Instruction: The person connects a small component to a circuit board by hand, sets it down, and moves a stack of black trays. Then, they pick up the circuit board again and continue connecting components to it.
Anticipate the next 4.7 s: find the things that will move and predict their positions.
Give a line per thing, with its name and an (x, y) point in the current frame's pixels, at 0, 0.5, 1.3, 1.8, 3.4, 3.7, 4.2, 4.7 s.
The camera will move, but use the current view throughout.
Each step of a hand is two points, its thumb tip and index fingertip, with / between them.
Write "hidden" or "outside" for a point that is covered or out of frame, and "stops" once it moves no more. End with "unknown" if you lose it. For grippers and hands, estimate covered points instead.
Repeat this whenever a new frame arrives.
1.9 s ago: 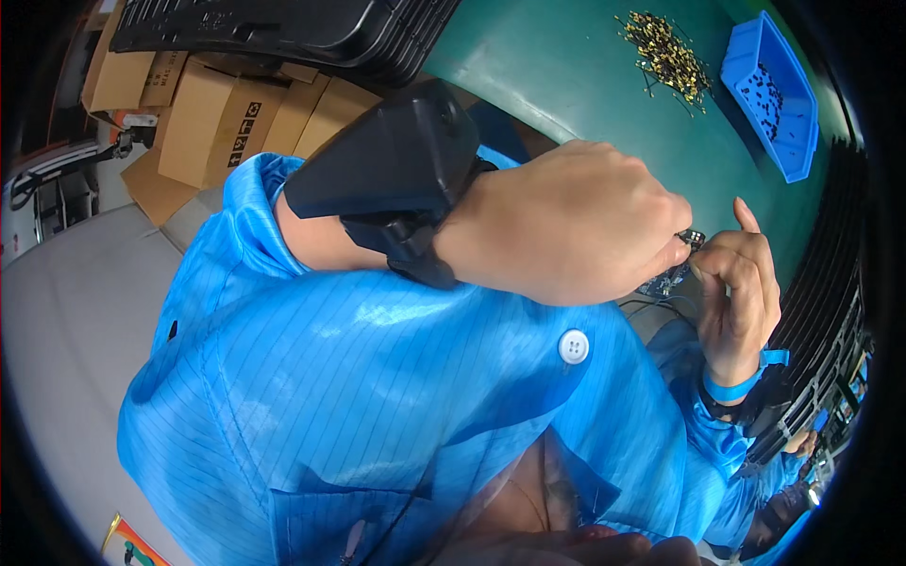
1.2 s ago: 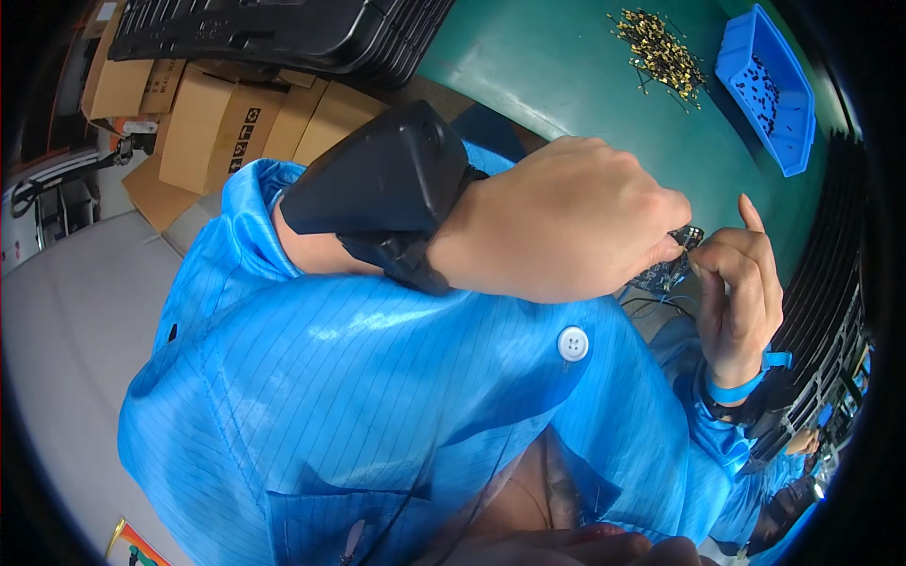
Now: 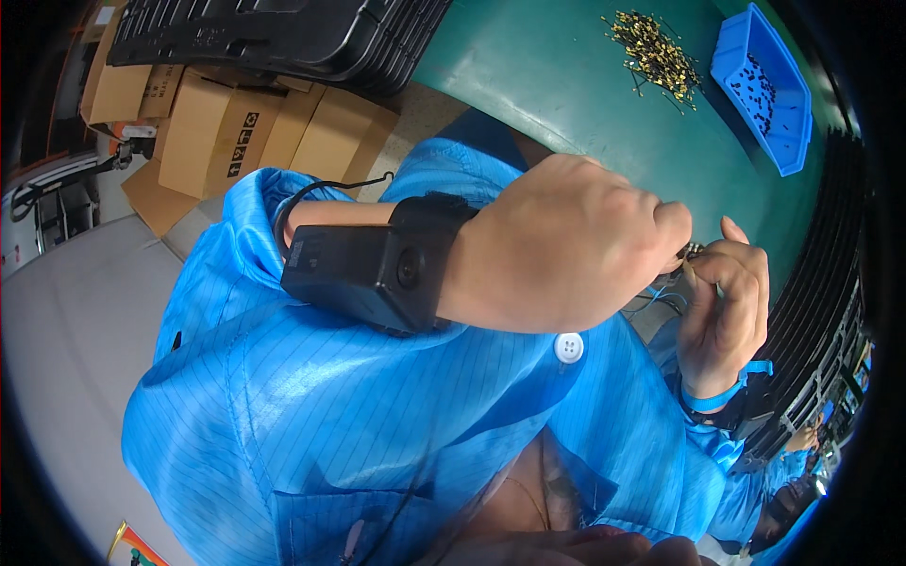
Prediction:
black circuit board: (671, 273) (660, 284) (659, 288) (658, 286) (661, 285) (659, 292) (652, 299) (631, 272)
left hand: (654, 259)/(628, 245) (646, 262)/(621, 249) (648, 266)/(624, 254) (647, 273)/(622, 250) (631, 286)/(627, 258) (634, 286)/(626, 264) (632, 289)/(626, 264) (656, 234)/(628, 215)
right hand: (684, 256)/(702, 263) (680, 269)/(695, 271) (680, 277)/(691, 271) (680, 272)/(690, 271) (673, 281)/(692, 271) (673, 282)/(694, 273) (672, 287)/(690, 277) (678, 224)/(669, 213)

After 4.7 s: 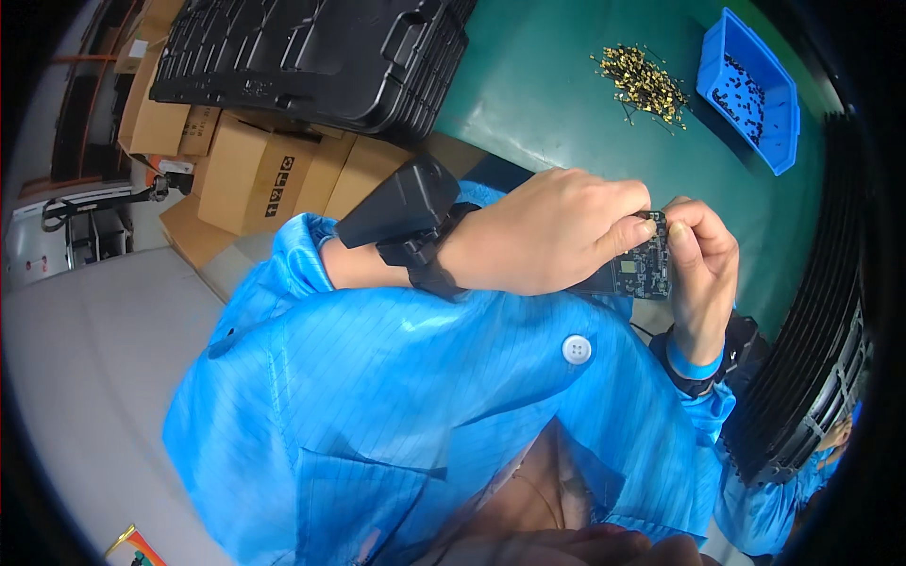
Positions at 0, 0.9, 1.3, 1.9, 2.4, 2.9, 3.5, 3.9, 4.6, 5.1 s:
black circuit board: (631, 270) (626, 269) (626, 271) (569, 206) (551, 201) (543, 200) (542, 188) (555, 205) (616, 218) (631, 234)
left hand: (645, 233)/(623, 223) (640, 239)/(612, 226) (640, 236)/(612, 228) (624, 131)/(646, 185) (625, 190)/(645, 233) (605, 192)/(625, 224) (598, 180)/(616, 209) (622, 207)/(634, 238) (569, 259)/(596, 242) (602, 308)/(589, 276)
right hand: (668, 224)/(659, 217) (658, 225)/(651, 227) (659, 224)/(650, 229) (680, 188)/(692, 140) (662, 194)/(662, 176) (647, 193)/(647, 174) (687, 193)/(666, 131) (679, 180)/(629, 167) (687, 177)/(661, 172) (708, 200)/(689, 189)

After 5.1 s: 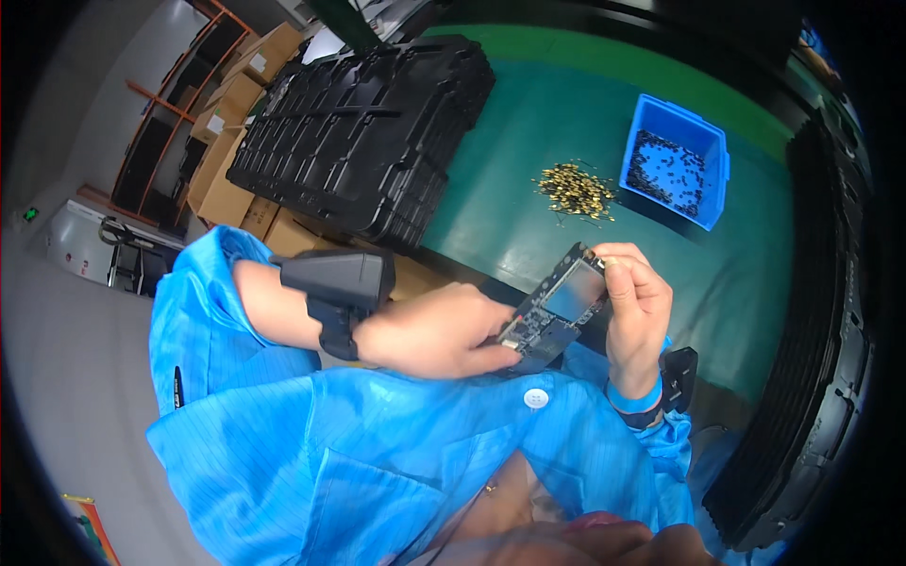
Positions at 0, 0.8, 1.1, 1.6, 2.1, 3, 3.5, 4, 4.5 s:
black circuit board: (552, 310) (605, 48) (596, 45) stops
left hand: (509, 360)/(508, 340) (594, 47)/(585, 46) (589, 4)/outside (330, 50)/(321, 36) (296, 100)/(282, 106) (290, 91)/(282, 90) (293, 87)/(286, 85) (297, 81)/(296, 82) (255, 87)/(256, 87)
right hand: (606, 267)/(591, 263) (606, 272)/(611, 274) (616, 267)/(619, 270) (627, 264)/(630, 272) (637, 266)/(642, 283) (650, 269)/(653, 290) (653, 273)/(655, 295) (652, 273)/(655, 294) (636, 263)/(641, 280)

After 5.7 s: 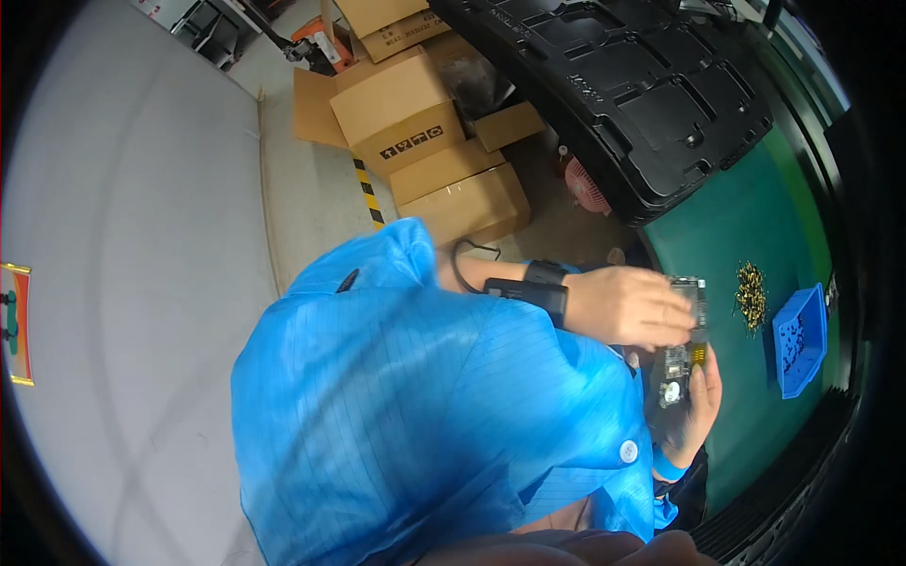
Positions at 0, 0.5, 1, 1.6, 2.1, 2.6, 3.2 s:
black circuit board: (684, 344) (746, 347) (740, 345) stops
empty black plastic tray: (623, 78) (623, 78) (623, 78) (623, 78) (612, 38) (606, 34) (223, 178)
left hand: (649, 352)/(680, 332) (605, 168)/(604, 173) (592, 148)/(596, 153) (584, 139)/(596, 141) (611, 58)/(628, 65) (570, 54)/(573, 47) (234, 165)/(238, 153)
right hand: (698, 374)/(697, 343) (743, 384)/(753, 362) (739, 378)/(748, 354) stops

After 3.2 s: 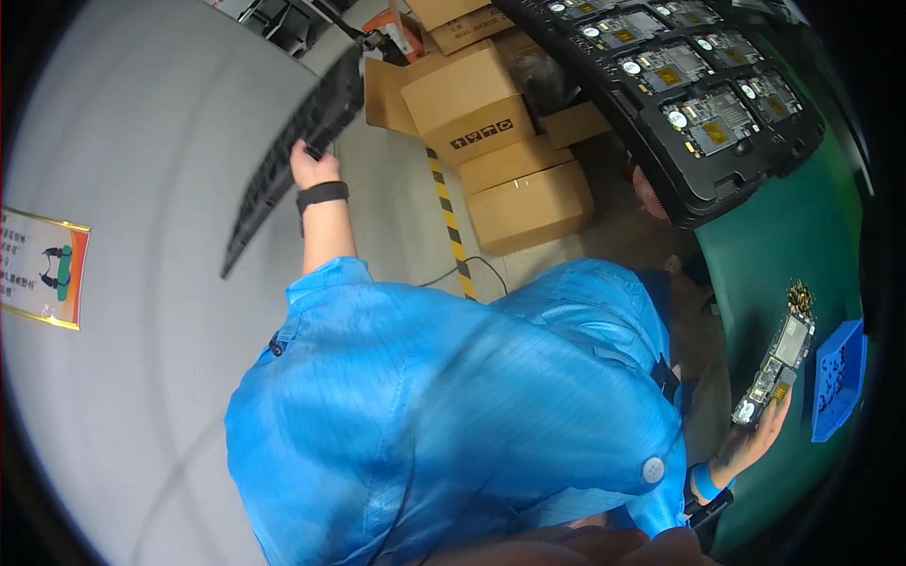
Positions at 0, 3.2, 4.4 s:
empty black plastic tray: (293, 153) (513, 195) (513, 198)
left hand: (303, 141)/(308, 131) (568, 238)/(574, 242) (540, 242)/(542, 260)

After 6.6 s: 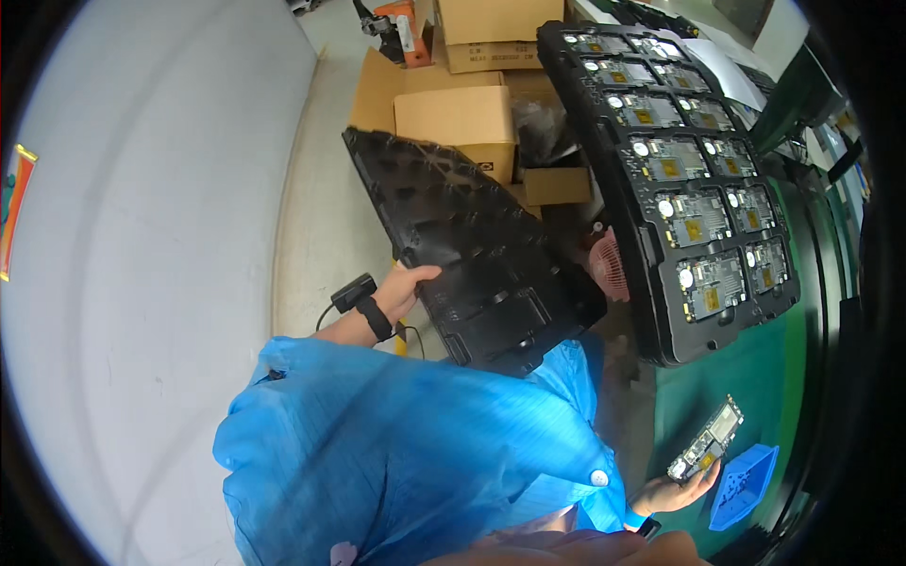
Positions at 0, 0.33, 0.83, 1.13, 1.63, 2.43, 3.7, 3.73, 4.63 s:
black circuit board: (706, 440) (708, 440) (698, 454) (703, 443) (712, 437) hidden (702, 460) stops
empty black plastic tray: (474, 248) (483, 187) (511, 165) (518, 151) (524, 152) (506, 155) stops
left hand: (437, 268)/(442, 252) (434, 218)/(439, 211) (473, 155)/(471, 158) (482, 146)/(471, 151) (503, 164)/(472, 162) (475, 167)/(470, 165) (455, 178)/(432, 182) (459, 180)/(431, 184) (520, 234)/(526, 215)

